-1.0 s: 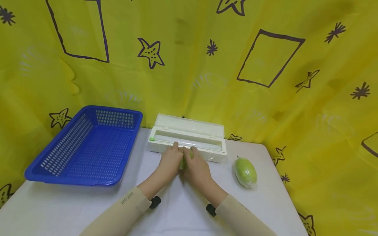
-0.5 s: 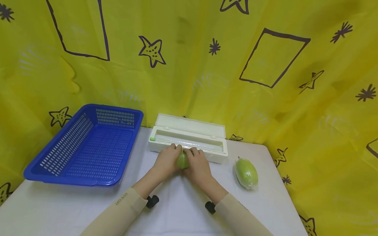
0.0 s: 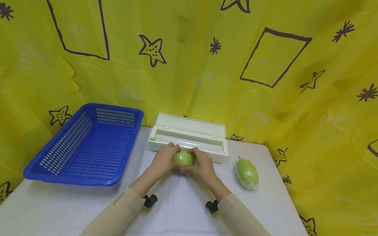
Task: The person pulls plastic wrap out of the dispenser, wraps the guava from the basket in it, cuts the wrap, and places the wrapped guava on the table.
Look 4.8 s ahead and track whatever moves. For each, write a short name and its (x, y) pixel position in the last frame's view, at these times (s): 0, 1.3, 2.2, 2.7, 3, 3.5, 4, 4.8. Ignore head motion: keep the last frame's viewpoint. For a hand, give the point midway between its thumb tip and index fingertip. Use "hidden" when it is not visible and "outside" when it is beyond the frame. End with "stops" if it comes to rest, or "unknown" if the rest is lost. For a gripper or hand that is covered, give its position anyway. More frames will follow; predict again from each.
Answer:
green guava: (184, 159) (178, 168) stops
clear plastic wrap sheet: (184, 157) (176, 162) stops
left hand: (184, 161) (148, 145) (155, 137) (155, 138) (158, 138) (157, 138) (156, 138) (150, 143)
right hand: (187, 162) (184, 140) (155, 137) (155, 139) (155, 139) (160, 139) (204, 148) (223, 149)

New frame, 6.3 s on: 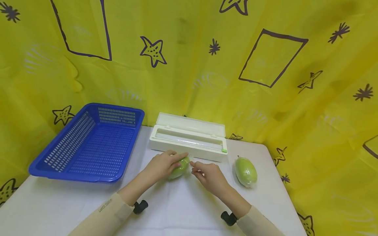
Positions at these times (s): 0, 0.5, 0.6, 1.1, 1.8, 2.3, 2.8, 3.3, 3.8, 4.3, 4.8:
green guava: (178, 167) (176, 161) (177, 161) (175, 160) (177, 163) (174, 160) (172, 160) (175, 162) (179, 164) (174, 169) (174, 169)
clear plastic wrap sheet: (182, 165) (179, 158) (180, 158) (177, 159) (179, 163) (177, 161) (174, 160) (177, 163) (179, 164) (174, 169) (173, 169)
left hand: (187, 160) (179, 153) (180, 152) (179, 150) (183, 161) (180, 161) (181, 159) (183, 163) (184, 161) (171, 157) (169, 162)
right hand: (195, 172) (176, 178) (172, 183) (160, 199) (188, 155) (186, 157) (183, 160) (185, 162) (182, 161) (179, 167) (179, 168)

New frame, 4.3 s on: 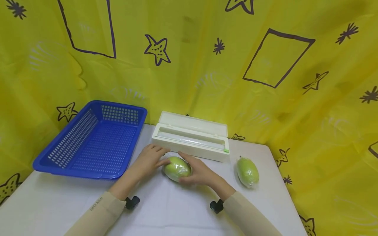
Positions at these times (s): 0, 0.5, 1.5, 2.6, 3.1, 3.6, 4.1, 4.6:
green guava: (177, 168) (177, 168) (176, 170) (182, 169) (180, 171) (185, 181) (217, 179) (230, 177)
clear plastic wrap sheet: (176, 168) (175, 168) (175, 170) (182, 169) (180, 171) (185, 181) (217, 179) (230, 177)
left hand: (173, 156) (171, 161) (170, 155) (185, 156) (183, 156) (185, 176) (215, 183) (229, 182)
right hand: (181, 166) (181, 167) (180, 171) (180, 168) (183, 169) (204, 189) (225, 181) (238, 179)

